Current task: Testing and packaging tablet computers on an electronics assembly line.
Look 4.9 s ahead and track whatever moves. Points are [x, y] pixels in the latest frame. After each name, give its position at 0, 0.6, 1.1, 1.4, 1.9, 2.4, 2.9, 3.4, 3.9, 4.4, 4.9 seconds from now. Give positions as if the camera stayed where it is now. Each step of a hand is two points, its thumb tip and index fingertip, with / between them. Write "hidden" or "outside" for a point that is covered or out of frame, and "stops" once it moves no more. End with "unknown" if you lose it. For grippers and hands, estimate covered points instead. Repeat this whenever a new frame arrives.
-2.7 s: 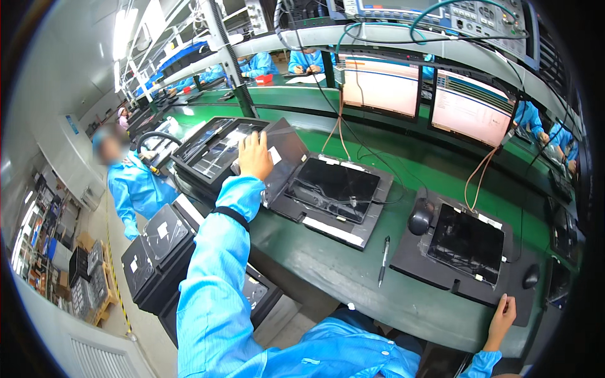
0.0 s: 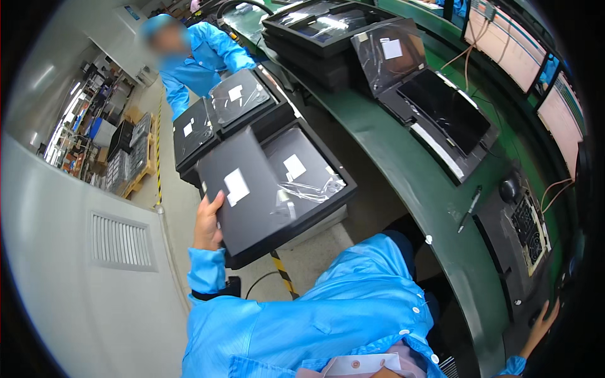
film-wrapped tablet with black screen: hidden hidden hidden hidden hidden hidden outside outside hidden [478, 241] [463, 181]
black cable with white plug: [518, 302] [518, 302] [518, 302] [518, 302] [518, 302] [518, 302] [518, 302] [518, 302] [518, 302] [518, 304] [517, 256]
left hand: [224, 190]/[227, 182] [344, 201]/[341, 189] [459, 274]/[460, 272] [457, 275]/[459, 274] [457, 278]/[459, 276] [457, 277]/[459, 275] [450, 269]/[455, 265] [457, 268]/[458, 267] [448, 316]/[461, 310] [478, 251]/[486, 249] [463, 196]/[474, 195]

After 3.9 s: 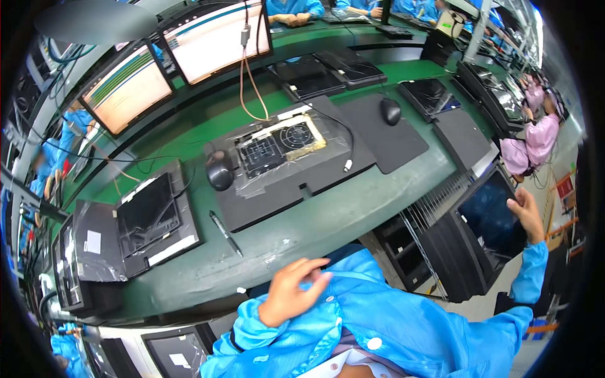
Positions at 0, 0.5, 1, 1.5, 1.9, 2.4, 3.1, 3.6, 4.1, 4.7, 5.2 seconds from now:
film-wrapped grey tablet with white label: [148, 215] [148, 215] [148, 215] [148, 215] [148, 215] [148, 215] [147, 218] [139, 336] [189, 363] [175, 363] [175, 363]
film-wrapped tablet with black screen: [493, 215] [264, 224] [209, 224] [237, 215] [299, 146] [288, 148] stops
black cable with white plug: [348, 164] [350, 167] [268, 207] [305, 197] [350, 126] [338, 125] stops
black cable with black plug: [178, 195] [178, 195] [178, 195] [178, 195] [178, 195] [178, 195] [175, 190] [185, 198] [195, 206] stops
left hand: [327, 277]/[326, 261] [258, 248]/[265, 228] [203, 253]/[206, 239] [241, 238]/[248, 223] [314, 150]/[323, 143] [300, 188]/[306, 188] [181, 232]/[151, 214] [142, 357]/[145, 356] [170, 375]/outside [204, 293]/[189, 286] [207, 264]/[185, 253]
right hand: [506, 201]/[514, 198] [352, 165]/[344, 152] [275, 211]/[270, 200] [314, 201]/[311, 191] [364, 165]/[350, 129] [347, 161]/[334, 134] [179, 191]/[180, 182] [197, 160]/[181, 136] [217, 177]/[213, 147] [211, 180]/[213, 157] [213, 178]/[216, 156]

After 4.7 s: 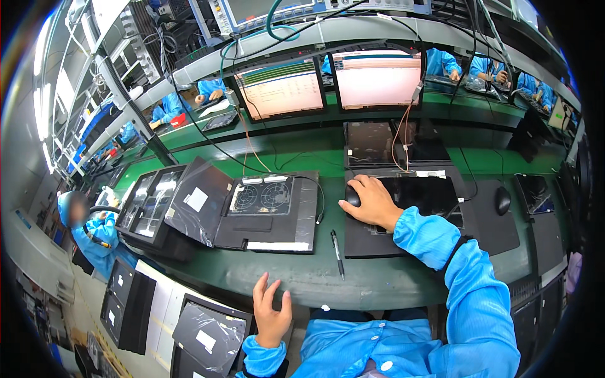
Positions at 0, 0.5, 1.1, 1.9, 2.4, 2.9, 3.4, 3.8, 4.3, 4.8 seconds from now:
film-wrapped tablet with black screen: [535, 194] [535, 194] [535, 194] [535, 194] [540, 175] [298, 275] [238, 269] [246, 265] [249, 263] [265, 205]
black cable with black plug: [318, 219] [318, 219] [318, 219] [318, 219] [318, 219] [318, 219] [304, 229] [288, 253] [298, 252] [310, 200]
left hand: [286, 294]/[278, 282] [302, 272]/[288, 253] [301, 272]/[290, 255] [291, 267]/[277, 253] [340, 288]/[345, 274] [290, 299]/[297, 282] [243, 291]/[243, 275] [251, 288]/[249, 270] [255, 285]/[255, 267] [269, 212]/[276, 208]
right hand: [344, 204]/[351, 184] [346, 203]/[355, 185] [345, 204]/[355, 184] [507, 194]/[512, 186] [547, 193]/[549, 184] [368, 241]/[362, 232] [314, 234]/[310, 227] [300, 259]/[294, 249] [305, 262]/[304, 253] [299, 232]/[303, 199]

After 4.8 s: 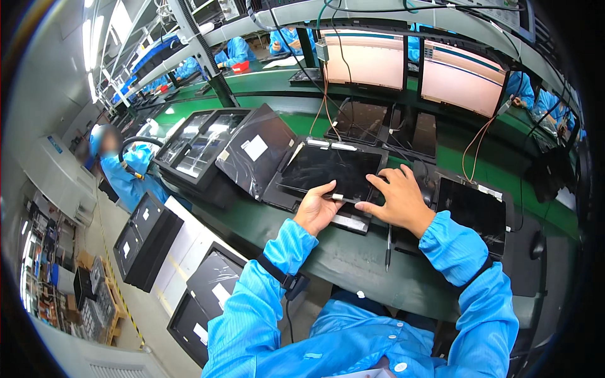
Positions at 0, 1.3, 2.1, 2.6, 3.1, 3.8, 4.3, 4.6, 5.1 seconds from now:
black foam tray holding two tablets: [383, 128] [383, 128] [348, 115] [332, 114] [317, 108] [352, 99] [394, 94] [410, 90] [416, 104]
left hand: [333, 180]/[339, 177] [309, 203]/[284, 179] [349, 207]/[332, 178] [349, 207]/[334, 177] [351, 208]/[336, 178] [351, 209]/[335, 178] [350, 204]/[333, 173] [429, 169]/[427, 119] [419, 171]/[418, 158]
right hand: [359, 210]/[371, 177] [353, 208]/[362, 181] [388, 124]/[392, 132] [362, 118]/[370, 124] [347, 111]/[346, 115] [394, 95]/[392, 96] [442, 111]/[438, 111] [448, 122]/[440, 124] [437, 132]/[432, 135]

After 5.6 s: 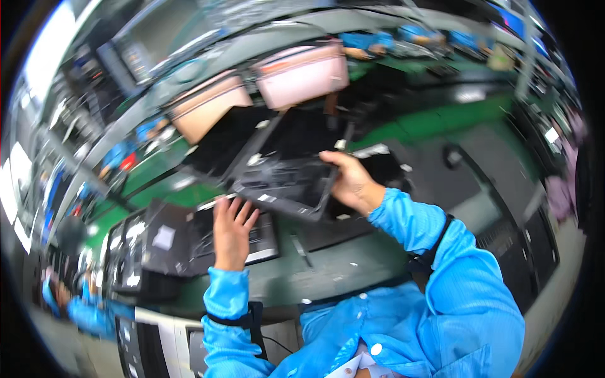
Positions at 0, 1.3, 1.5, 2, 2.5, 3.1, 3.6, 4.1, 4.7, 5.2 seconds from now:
black foam tray holding two tablets: [268, 156] [495, 163] [490, 157] [492, 157] [490, 160] [490, 160] [490, 160] [490, 160] [490, 160] hidden
empty black foam tray: [493, 170] [566, 242] [550, 254] [535, 248] [528, 254] [528, 254] [528, 254] [528, 254] [528, 254] hidden
black pen: [302, 251] [302, 251] [302, 251] [302, 251] [302, 251] [302, 251] [302, 251] [302, 251] [302, 251] [300, 270]
left hand: [229, 201]/[233, 195] [478, 160]/[481, 161] [481, 157]/[484, 158] [488, 160]/[491, 161] [470, 205]/[471, 193] [278, 291]/[278, 288] [286, 280]/[284, 274] [286, 279]/[283, 274] [289, 278]/[285, 272] [241, 367]/[229, 365]
right hand: [324, 155]/[318, 156] [542, 274]/[552, 254] [513, 293]/[528, 272] [492, 286]/[507, 265] [478, 196]/[483, 177] [443, 154]/[453, 143] [446, 154]/[451, 140] [444, 152]/[451, 138] [422, 151]/[426, 140] [298, 273]/[288, 276]

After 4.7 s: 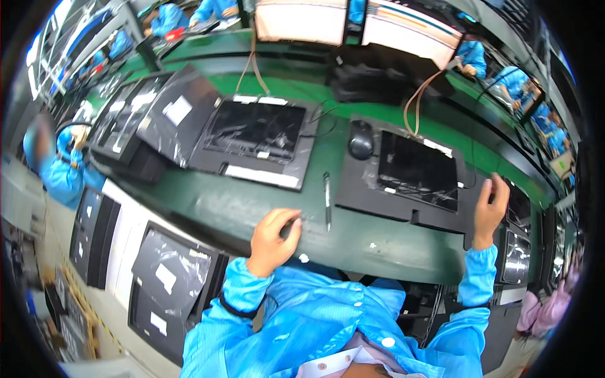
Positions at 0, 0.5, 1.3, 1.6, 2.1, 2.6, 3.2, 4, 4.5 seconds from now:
film-wrapped grey tablet with white label: [171, 271] [171, 271] [133, 316] [133, 345] [139, 343] [138, 342] [145, 307] [185, 283] [229, 223]
black pen: [327, 201] [316, 220] [198, 239] [182, 253] [171, 300] [170, 317] [187, 319] [238, 252] [299, 221]
left hand: [298, 223]/[297, 214] [189, 295]/[177, 288] [135, 341]/[136, 329] [145, 362]/[144, 351] [149, 359]/[147, 351] [149, 357]/[147, 349] [155, 331]/[151, 319] [188, 316]/[187, 303] [210, 318]/[192, 301]
right hand: [486, 182]/[493, 175] [315, 223]/[303, 221] [178, 251]/[181, 251] [169, 267]/[173, 267] [161, 313]/[161, 310] [165, 330]/[164, 325] [166, 326]/[158, 325] [207, 270]/[209, 257] [257, 226]/[262, 210]

